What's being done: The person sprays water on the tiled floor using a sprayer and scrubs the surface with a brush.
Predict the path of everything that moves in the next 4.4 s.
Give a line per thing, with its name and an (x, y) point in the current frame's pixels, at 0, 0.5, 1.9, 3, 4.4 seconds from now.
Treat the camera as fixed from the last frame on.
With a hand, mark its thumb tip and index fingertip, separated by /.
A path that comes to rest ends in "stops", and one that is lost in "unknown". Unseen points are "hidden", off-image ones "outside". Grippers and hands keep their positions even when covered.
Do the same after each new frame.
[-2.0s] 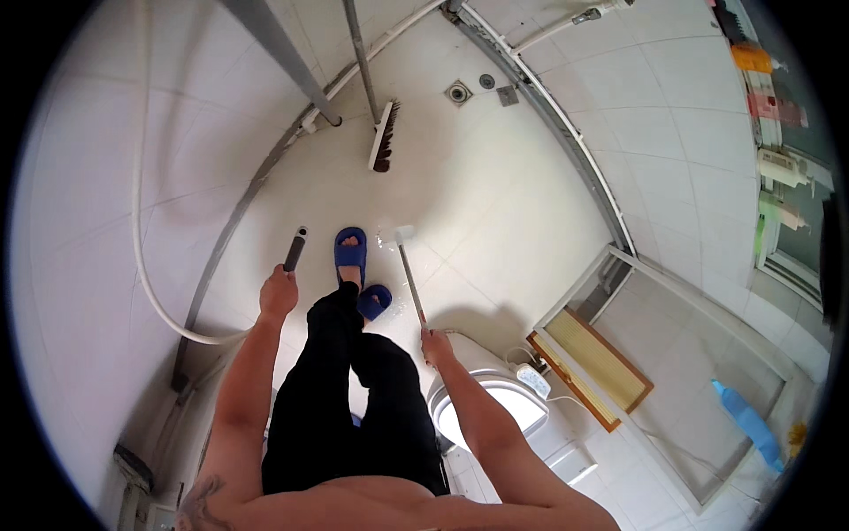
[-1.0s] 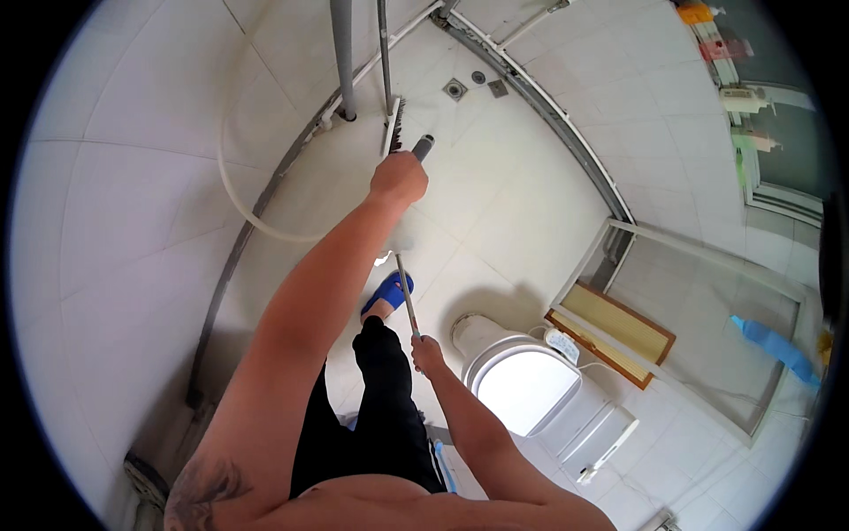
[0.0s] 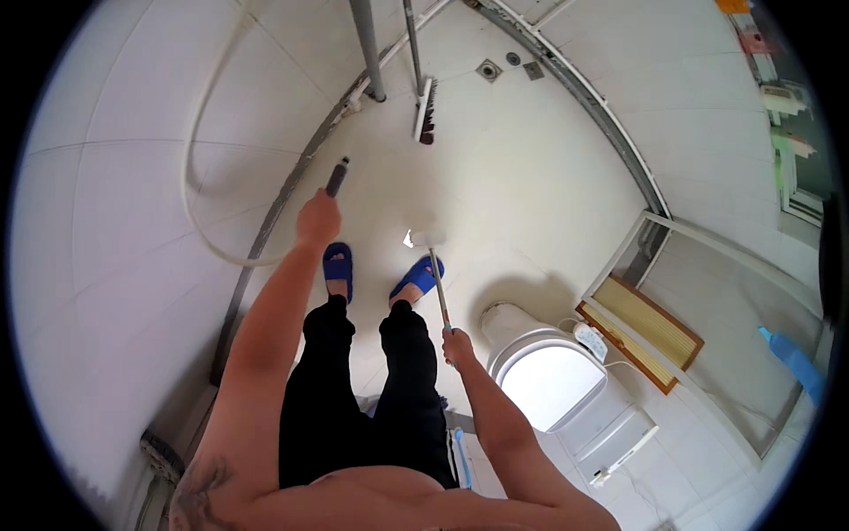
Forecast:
gray handheld sprayer with white hose: (337, 178) (342, 266) (473, 438) (438, 359) (445, 348)
white scrub brush with teal-grip metal handle: (440, 292) (443, 319) (430, 446) (450, 392) (426, 388)
left hand: (333, 197)/(325, 194) (330, 273)/(327, 261) (468, 444)/(472, 431) (435, 369)/(439, 357) (444, 358)/(447, 345)
right hand: (444, 324)/(444, 338) (442, 367)/(442, 375) (405, 451)/(400, 451) (431, 393)/(424, 390) (412, 384)/(408, 383)

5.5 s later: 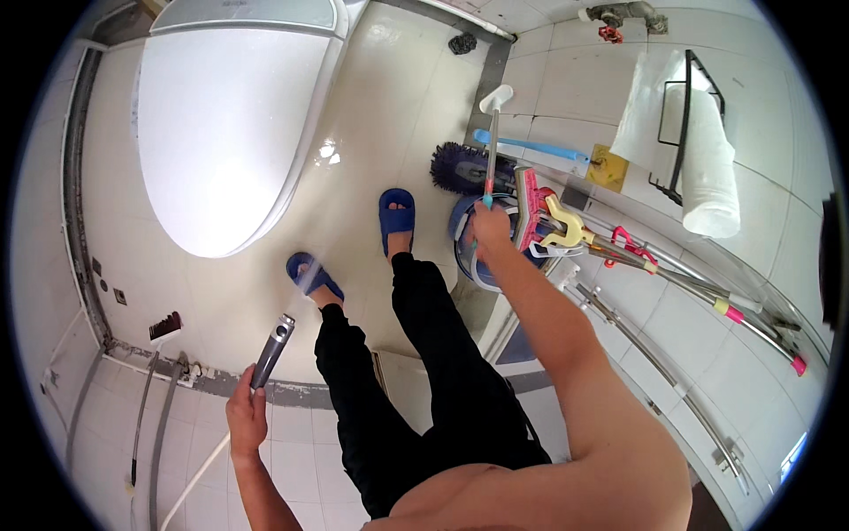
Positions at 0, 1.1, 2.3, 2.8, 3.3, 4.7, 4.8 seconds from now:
gray handheld sprayer with white hose: (271, 353) (270, 372) (276, 393) (285, 394) (216, 392) (150, 382) (143, 382)
white scrub brush with teal-grip metal handle: (492, 153) (534, 172) (477, 404) (438, 426) (427, 437) (291, 376) (242, 387)
left hand: (257, 389)/(250, 367) (259, 402)/(252, 379) (265, 426)/(253, 397) (274, 412)/(267, 394) (217, 406)/(213, 397) (157, 390)/(167, 386) (150, 388)/(160, 385)
right hand: (475, 195)/(475, 204) (517, 203)/(512, 215) (460, 436)/(459, 439) (429, 443)/(426, 447) (422, 457)/(421, 467) (338, 413)/(353, 417) (288, 424)/(304, 429)

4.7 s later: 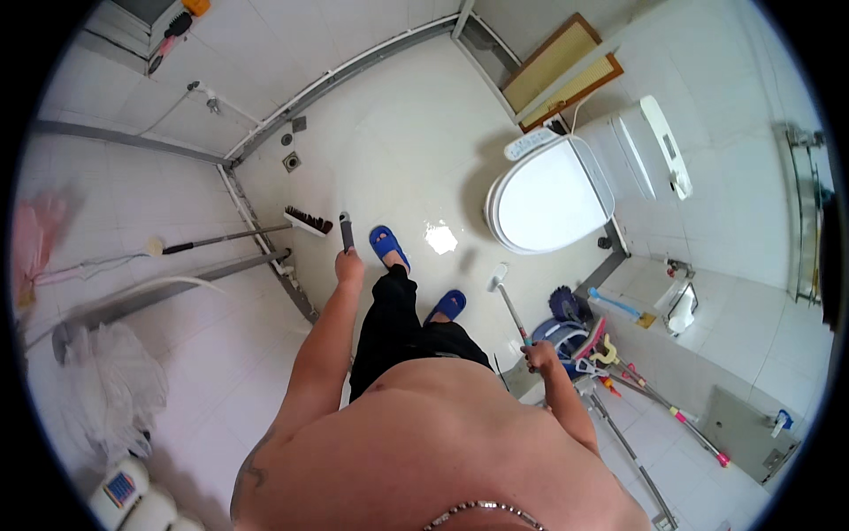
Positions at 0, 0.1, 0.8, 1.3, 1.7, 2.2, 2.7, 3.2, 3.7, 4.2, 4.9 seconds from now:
gray handheld sprayer with white hose: (346, 232) (334, 225) (284, 207) (296, 230) (284, 255) (287, 259) (251, 229) (238, 231) (231, 218) (235, 216) (284, 187)
white scrub brush with teal-grip metal handle: (512, 312) (500, 294) (488, 156) (486, 107) (465, 98) (464, 102) (473, 116) (465, 120) (445, 115) (391, 94) (273, 132)
left hand: (351, 242)/(352, 249) (342, 235)/(342, 242) (295, 208)/(305, 216) (304, 230)/(317, 232) (292, 252)/(305, 251) (296, 262)/(307, 263) (260, 234)/(269, 233) (243, 238)/(254, 236) (237, 228)/(248, 226) (241, 222)/(251, 221) (293, 184)/(289, 192)
right hand: (521, 344)/(524, 351) (513, 326)/(517, 334) (506, 186)/(508, 189) (507, 125)/(510, 129) (491, 111)/(493, 114) (490, 116)/(494, 121) (498, 134)/(502, 138) (491, 140)/(495, 143) (472, 132)/(476, 136) (417, 102)/(425, 105) (294, 114)/(295, 111)

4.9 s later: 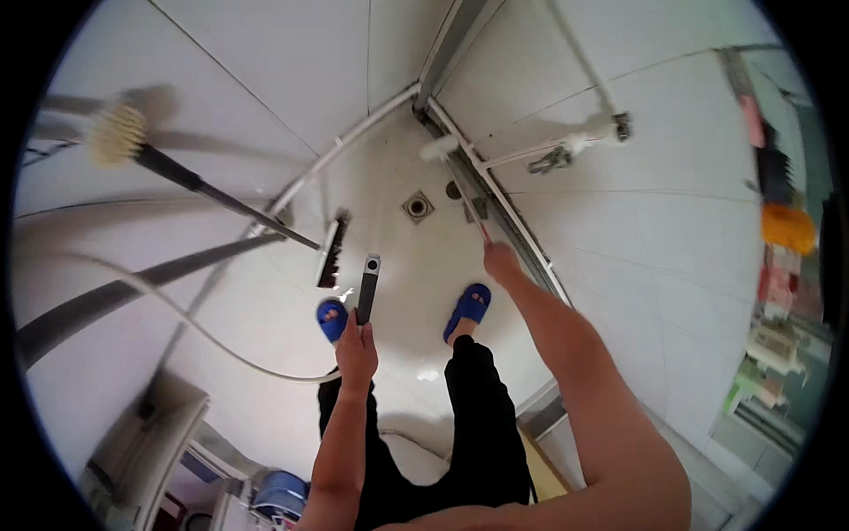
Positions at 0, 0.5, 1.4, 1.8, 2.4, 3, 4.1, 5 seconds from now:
gray handheld sprayer with white hose: (367, 291) (398, 273) (396, 270) (394, 266) (404, 261) (402, 266) (410, 268) (420, 269)
white scrub brush with teal-grip metal handle: (468, 202) (463, 175) (461, 165) (472, 184) (469, 174) (481, 201) stops
left hand: (373, 318)/(359, 302) (397, 300)/(383, 283) (394, 295)/(381, 279) (394, 293)/(381, 276) (399, 288)/(387, 271) (397, 291)/(387, 275) (403, 292)/(394, 274) (412, 293)/(403, 276)
right hand: (495, 247)/(498, 243) (492, 219)/(494, 220) (491, 217)/(500, 213) (495, 216)/(502, 235) (488, 198)/(493, 217) (500, 230)/(502, 248) (500, 233)/(502, 253) (493, 228)/(495, 248)

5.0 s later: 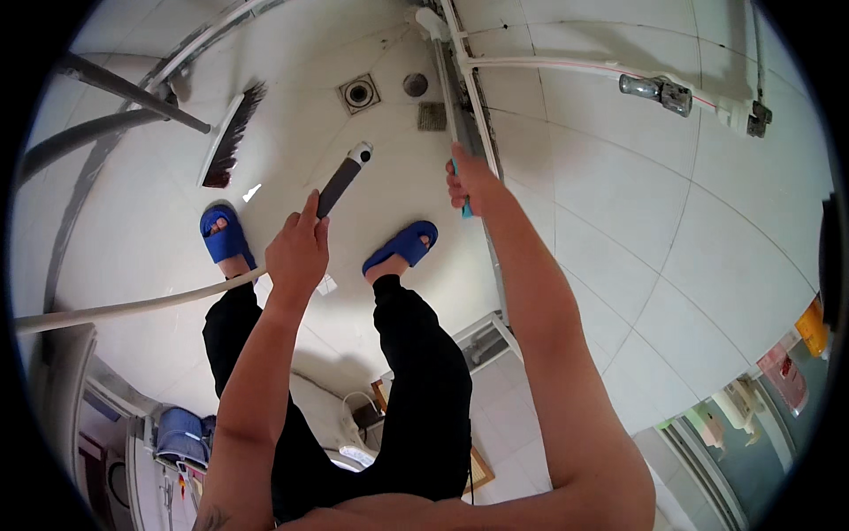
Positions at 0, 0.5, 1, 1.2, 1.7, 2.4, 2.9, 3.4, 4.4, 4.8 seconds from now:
gray handheld sprayer with white hose: (341, 182) (319, 173) (314, 182) (309, 176) (313, 174) (317, 167) (312, 165) (306, 165) (300, 158) (306, 161)
white scrub brush with teal-grip metal handle: (447, 106) (439, 81) (439, 97) (444, 109) (458, 146) (445, 123) (444, 143) (405, 107) stops
left hand: (323, 217)/(313, 188) (306, 212)/(294, 185) (300, 221)/(288, 193) (297, 220)/(284, 193) (300, 217)/(287, 190) (305, 207)/(292, 180) (302, 208)/(289, 182) (300, 206)/(285, 181) stops
right hand: (456, 146)/(453, 173) (450, 114)/(445, 143) (447, 133)/(444, 162) (448, 138)/(444, 167) (469, 190)/(466, 209) (456, 146)/(448, 164) (450, 184)/(444, 203) (418, 157)/(422, 169) (404, 151)/(414, 160) (396, 155)/(402, 166)

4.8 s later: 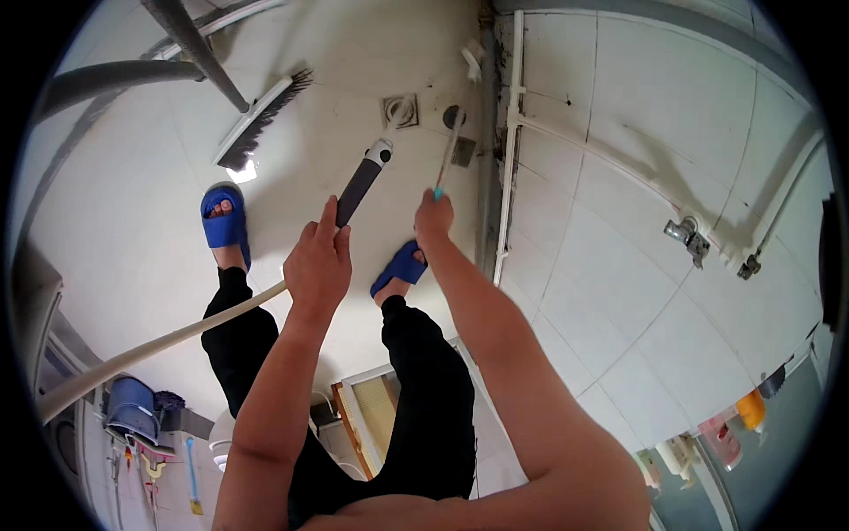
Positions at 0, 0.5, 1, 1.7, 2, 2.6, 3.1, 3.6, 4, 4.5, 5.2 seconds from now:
gray handheld sprayer with white hose: (361, 183) (353, 185) (371, 183) (383, 218) (391, 232) (395, 232) (399, 243) (406, 265) (400, 276) (438, 311) (424, 347)
white scrub brush with teal-grip metal handle: (452, 139) (441, 118) (491, 150) (475, 247) (469, 253) (450, 239) (447, 259) (460, 299) (472, 309) (487, 323) (465, 349)
left hand: (342, 225)/(331, 195) (336, 229)/(323, 198) (352, 223)/(342, 192) (361, 249)/(355, 219) (368, 257)/(366, 231) (374, 256)/(370, 229) (373, 264)/(373, 238) (380, 280)/(383, 256) (376, 290)/(379, 266) (421, 329)/(419, 308) (408, 368)/(403, 347)
right hand: (427, 185)/(428, 197) (418, 162)/(414, 175) (484, 206)/(475, 215) (465, 301)/(459, 311) (463, 310)/(459, 318) (416, 273)/(413, 282) (416, 286)/(413, 294) (439, 332)/(440, 340) (457, 336)/(456, 344) (475, 362)/(476, 370) (450, 368)/(452, 376)

